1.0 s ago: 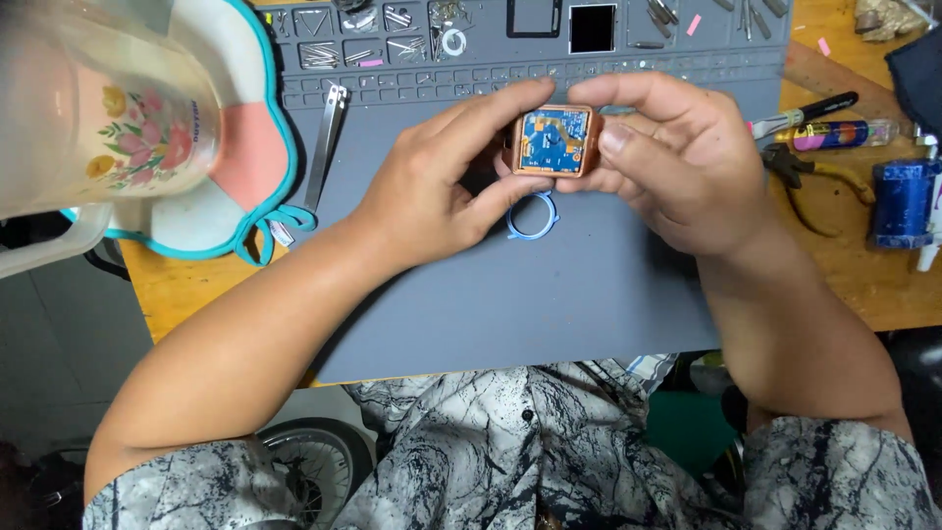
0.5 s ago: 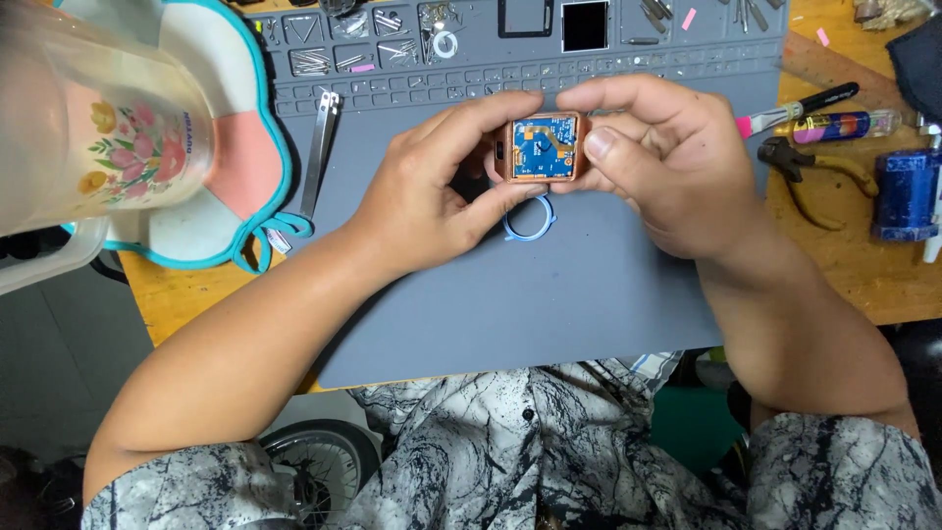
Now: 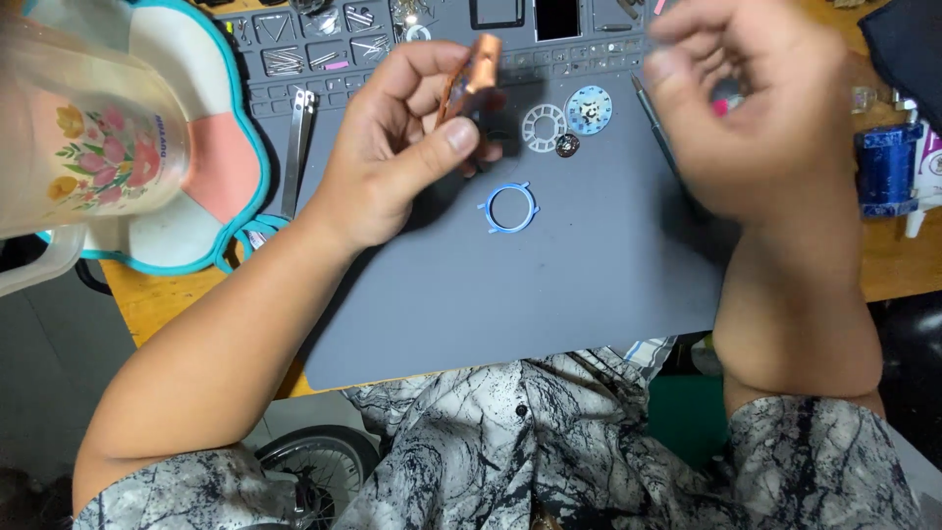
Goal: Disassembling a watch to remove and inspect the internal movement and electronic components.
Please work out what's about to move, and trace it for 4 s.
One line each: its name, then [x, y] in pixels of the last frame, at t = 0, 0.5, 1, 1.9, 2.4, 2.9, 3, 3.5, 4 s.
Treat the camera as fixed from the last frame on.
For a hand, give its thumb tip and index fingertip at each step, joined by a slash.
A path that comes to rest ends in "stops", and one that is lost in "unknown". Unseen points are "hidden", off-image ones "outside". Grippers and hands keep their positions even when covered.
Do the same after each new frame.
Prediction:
copper rectangular watch: [471, 82] [313, 28] [320, 43] [331, 70] [433, 95] [422, 87] [422, 85] [436, 88] [465, 116]
blue round watch case: [509, 208] [499, 225] [401, 139] [387, 152] hidden hidden hidden hidden hidden
white numeral ring: [543, 128] [543, 128] [543, 128] [543, 128] [543, 128] [524, 121] stops
left hand: [471, 135]/[468, 69] [328, 50]/[345, 27] [276, 75]/[277, 67] [357, 76]/[342, 68] [445, 147]/[456, 90] [433, 134]/[446, 84] [434, 134]/[446, 79] [450, 141]/[460, 74] [478, 170]/[482, 100]
right hand: [645, 79]/[632, 51] [513, 237]/[475, 206] [424, 169]/[411, 109] [491, 180]/[472, 119] [550, 154]/[538, 85] [520, 152]/[510, 95] [516, 150]/[509, 92] [593, 140]/[586, 81] [593, 131]/[591, 79]

